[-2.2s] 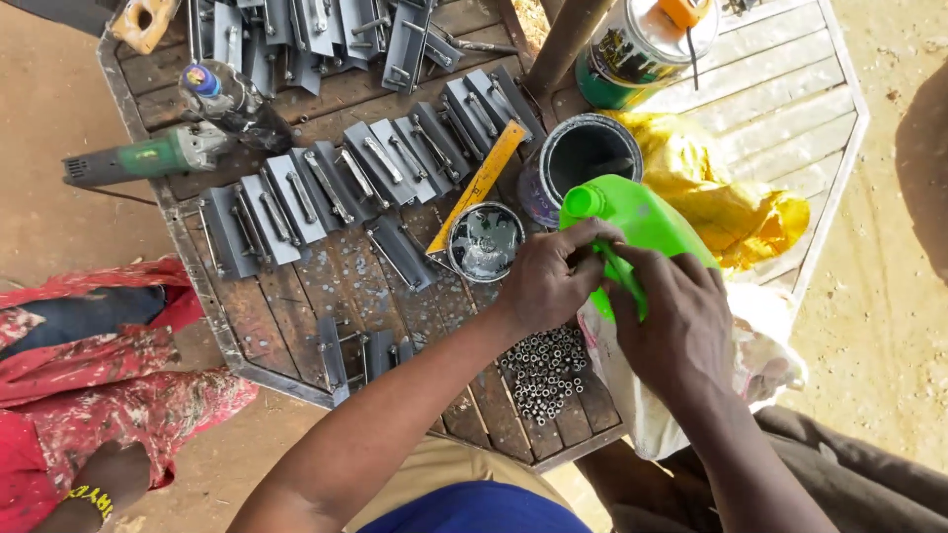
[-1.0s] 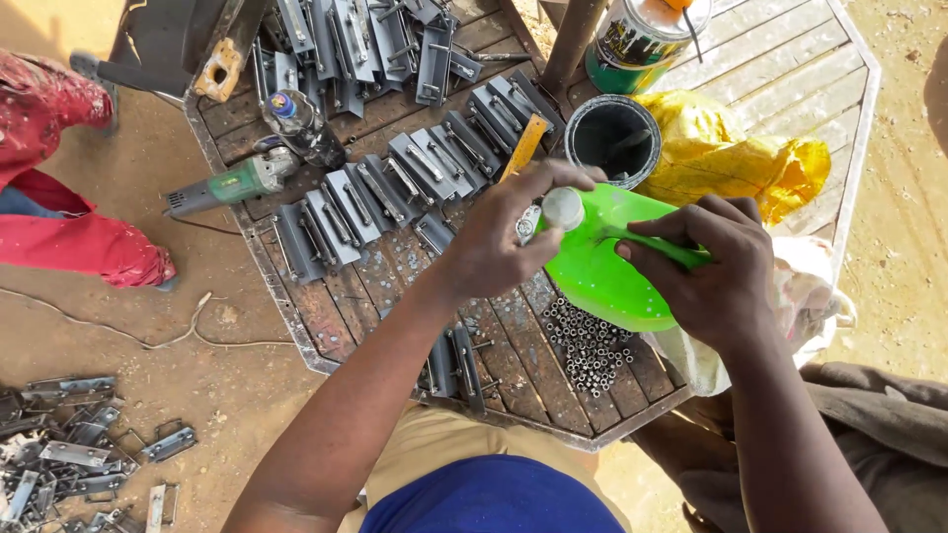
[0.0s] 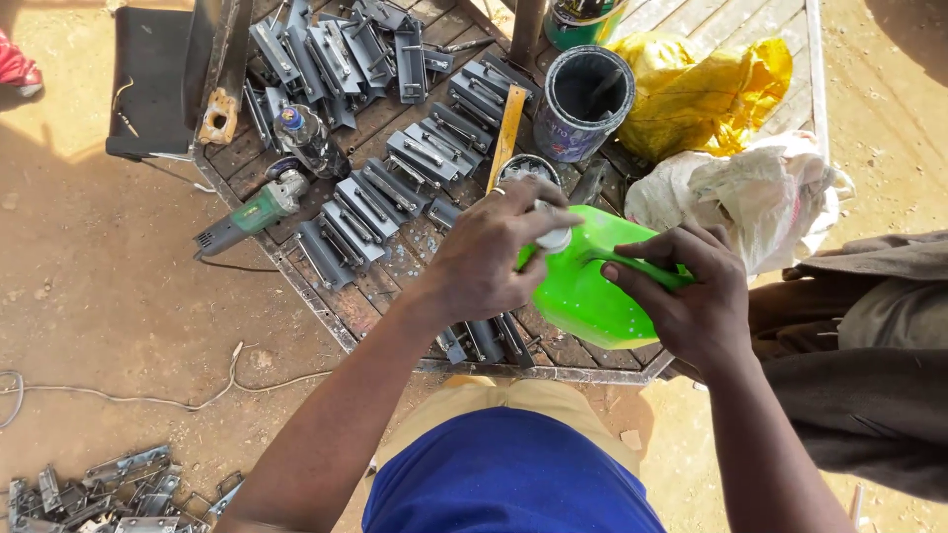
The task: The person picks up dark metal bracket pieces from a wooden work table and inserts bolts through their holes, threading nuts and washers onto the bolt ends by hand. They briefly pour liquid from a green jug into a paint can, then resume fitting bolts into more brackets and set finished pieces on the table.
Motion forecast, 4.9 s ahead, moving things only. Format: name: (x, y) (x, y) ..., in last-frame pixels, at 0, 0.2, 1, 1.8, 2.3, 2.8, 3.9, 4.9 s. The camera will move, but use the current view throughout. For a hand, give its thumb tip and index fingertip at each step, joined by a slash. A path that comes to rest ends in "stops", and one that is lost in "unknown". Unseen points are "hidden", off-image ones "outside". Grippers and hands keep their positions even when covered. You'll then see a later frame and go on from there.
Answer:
green plastic jug: (595, 278) (593, 290) (628, 368) (862, 353) (843, 328) (867, 392) hidden hidden
white jug cap: (552, 234) (550, 240) (612, 325) outside hidden hidden hidden hidden
round paint can lid: (527, 173) (527, 173) (527, 173) (527, 173) (527, 173) (549, 192) (608, 83) (605, 71)
left hand: (555, 255)/(572, 223) (577, 265)/(580, 210) (603, 361)/(640, 351) (525, 249)/(530, 240) (506, 218)/(497, 217) (507, 209)/(506, 213) (624, 136)/(599, 99) (649, 117)/(598, 44)
right hand: (610, 269)/(628, 251) (609, 285)/(627, 267) (670, 366)/(685, 347) outside (872, 376)/(823, 383) outside (850, 232)/(850, 232) (612, 33)/(606, 56)

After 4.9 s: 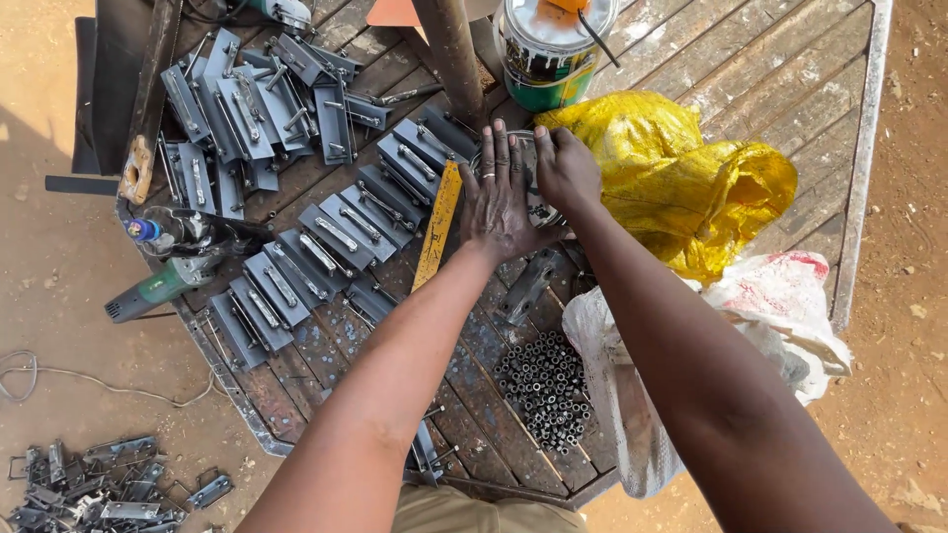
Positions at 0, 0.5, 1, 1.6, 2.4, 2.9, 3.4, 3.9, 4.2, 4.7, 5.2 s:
dark metal bracket with bolts: (370, 303) (370, 303) (370, 303) (370, 303) (370, 303) (370, 303) (412, 315) (335, 427) (344, 474) (359, 473) (315, 504)
left hand: (577, 238)/(519, 138) (561, 231)/(513, 139) (549, 236)/(526, 133) (492, 434)/(476, 386) (369, 428)/(352, 423) (369, 357)/(379, 322) (407, 337)/(407, 310) (346, 408)/(349, 420) (353, 453)/(360, 466) (359, 448)/(368, 441) (339, 491)/(338, 480)
right hand: (539, 125)/(543, 140) (531, 123)/(547, 152) (541, 130)/(556, 143) (509, 324)/(525, 303) (428, 466)/(431, 447) (423, 450)/(430, 434) (547, 454)/(586, 438) (548, 439)/(580, 428) (565, 441)/(577, 427) (577, 444)/(577, 425) (417, 494)/(404, 471)

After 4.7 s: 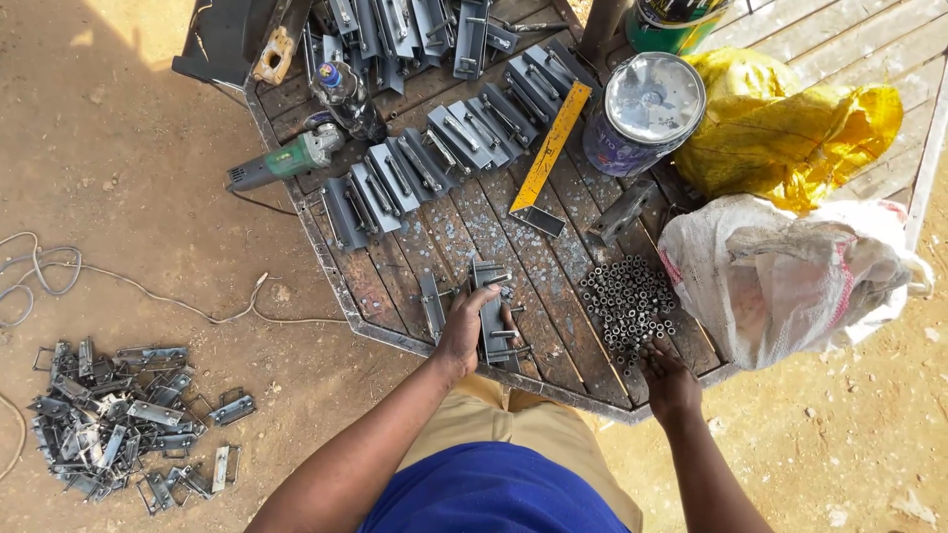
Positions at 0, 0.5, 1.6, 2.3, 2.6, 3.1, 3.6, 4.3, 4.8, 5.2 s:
dark metal bracket with bolts: (493, 312) (480, 307) (449, 335) (512, 342) (505, 347) (491, 350) (473, 355) (489, 331) (491, 321) (501, 317)
small steel nut: hidden (561, 307) (488, 329) (569, 328) (559, 336) (543, 337) (509, 312) (528, 298) (533, 293) (538, 290)
left hand: (499, 289)/(499, 291) (508, 295)/(494, 298) (472, 331)/(443, 316) (541, 334)/(514, 326) (534, 338)/(508, 333) (517, 340)/(493, 329) (494, 318)/(476, 317) (525, 368)/(472, 302) (525, 367)/(478, 288) (531, 356)/(490, 285)
right hand: (654, 352)/(653, 339) (569, 312)/(552, 299) (500, 318)/(485, 348) (563, 338)/(565, 328) (566, 323)/(560, 358) (534, 342)/(542, 342) (555, 357)/(540, 335) (548, 360)/(534, 337) (545, 350)/(536, 350) (554, 350)/(552, 348)

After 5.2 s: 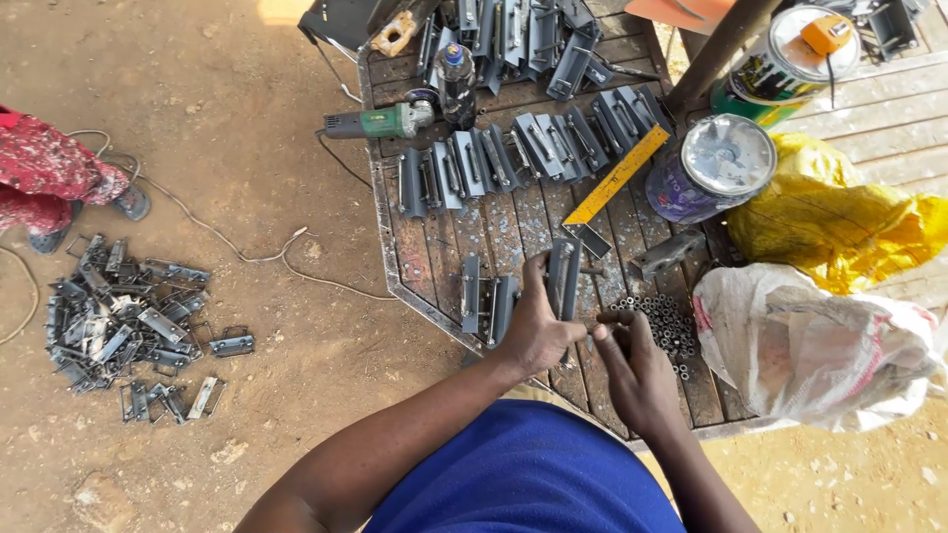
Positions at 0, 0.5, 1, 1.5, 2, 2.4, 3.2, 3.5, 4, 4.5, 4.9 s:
dark metal bracket with bolts: (563, 289) (563, 299) (561, 286) (571, 300) (585, 311) (588, 326) (582, 381) (581, 381) (538, 357) (507, 324) (480, 308)
small steel nut: (604, 272) (612, 274) (611, 260) (621, 276) (635, 286) (633, 292) (598, 345) (589, 360) (554, 336) (531, 339) (516, 328)
small steel nut: (597, 329) (603, 336) (610, 324) (612, 339) (623, 345) (637, 357) (614, 415) (603, 432) (558, 406) (504, 386) (489, 382)
small steel nut: hidden hidden hidden hidden hidden hidden hidden hidden hidden (543, 305) (510, 295)
left hand: (581, 330)/(560, 258) (585, 329)/(558, 260) (590, 324)/(562, 254) (593, 332)/(568, 262) (609, 342)/(582, 271) (618, 357)/(594, 290) (580, 358)/(579, 339) (574, 324)/(586, 337) (539, 298)/(551, 317) (518, 283)/(527, 282) (486, 279)/(490, 270)
right hand: (604, 330)/(598, 333) (603, 336)/(604, 341) (614, 321)/(607, 348) (607, 335)/(617, 335) (621, 344)/(628, 360) (640, 369)/(641, 377) (679, 376)/(680, 368) (670, 374)/(682, 377) (667, 369)/(681, 375) (547, 317)/(552, 299) (508, 303)/(514, 290)

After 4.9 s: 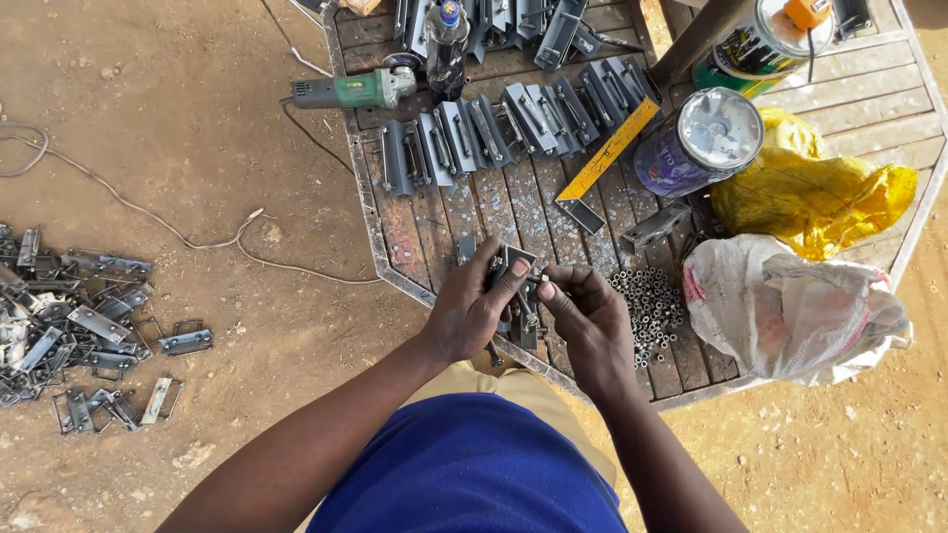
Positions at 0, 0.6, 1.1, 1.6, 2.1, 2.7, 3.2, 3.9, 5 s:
dark metal bracket with bolts: (511, 293) (506, 301) (551, 263) (545, 267) (549, 270) (547, 267) (521, 275) (519, 248) (520, 258)
small steel nut: (549, 312) (525, 297) (571, 299) (563, 291) (567, 301) (547, 249) (532, 211) hidden (528, 203)
small steel nut: (525, 369) (500, 364) hidden hidden hidden hidden (550, 260) (516, 265) (525, 267)
small steel nut: (544, 278) (542, 269) (581, 259) (579, 257) (580, 261) (580, 259) hidden hidden hidden
small steel nut: hidden hidden hidden hidden hidden hidden hidden (568, 284) (549, 306)
left hand: (522, 262)/(514, 252) (527, 244)/(531, 249) (556, 224)/(550, 229) (550, 222)/(547, 233) (539, 223)/(540, 239) (532, 216)/(538, 238) (509, 219)/(511, 242) (526, 212)/(521, 209) (530, 211)/(526, 212)
right hand: (544, 287)/(546, 273) (543, 276)/(552, 260) (588, 248)/(578, 284) (587, 249)/(573, 283) (579, 265)/(578, 274) (573, 259)/(574, 263) (595, 303)/(588, 282) (571, 294)/(558, 279) (546, 306)/(544, 292)

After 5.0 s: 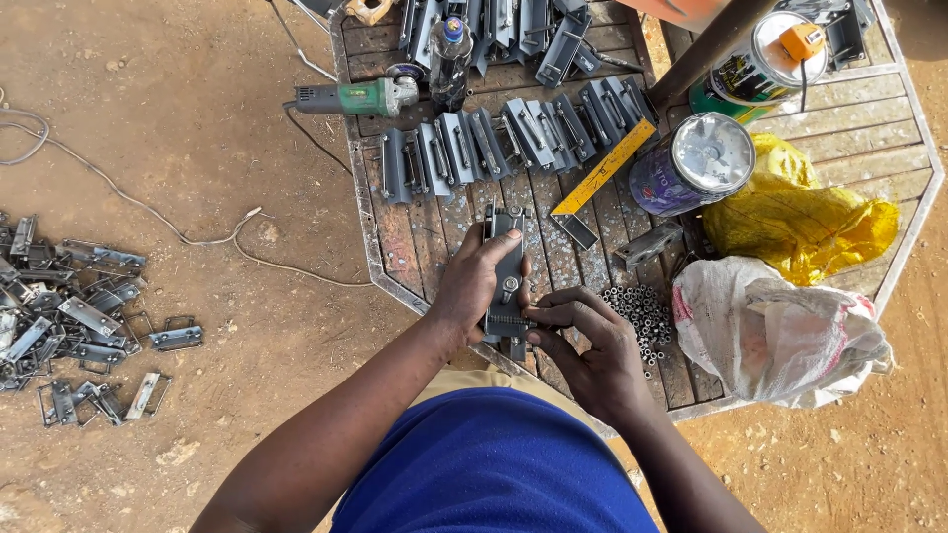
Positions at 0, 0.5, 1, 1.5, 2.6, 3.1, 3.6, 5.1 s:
dark metal bracket with bolts: (507, 274) (511, 276) (509, 283) (518, 292) (539, 280) (538, 275) (532, 274) (535, 286)
small steel nut: (517, 221) (522, 218) (518, 225) (520, 239) (555, 228) (551, 224) (541, 219) hidden
small steel nut: (511, 283) (521, 300) (521, 305) (518, 298) (549, 309) (547, 305) (542, 298) hidden
small steel nut: (532, 323) (541, 327) (537, 336) (548, 343) (558, 334) (561, 328) (558, 322) hidden
left hand: (519, 229)/(515, 229) (518, 235)/(517, 227) (518, 244)/(517, 237) (523, 249)/(521, 256) (554, 243)/(547, 239) (551, 238)/(545, 233) (544, 234)/(540, 230) (554, 290)/(522, 269)
right hand: (528, 323)/(528, 309) (551, 314)/(526, 341) (546, 326)/(541, 342) (544, 349)/(546, 332) (557, 314)/(568, 363) (565, 307)/(566, 355) (559, 326)/(561, 321) (593, 292)/(582, 301)

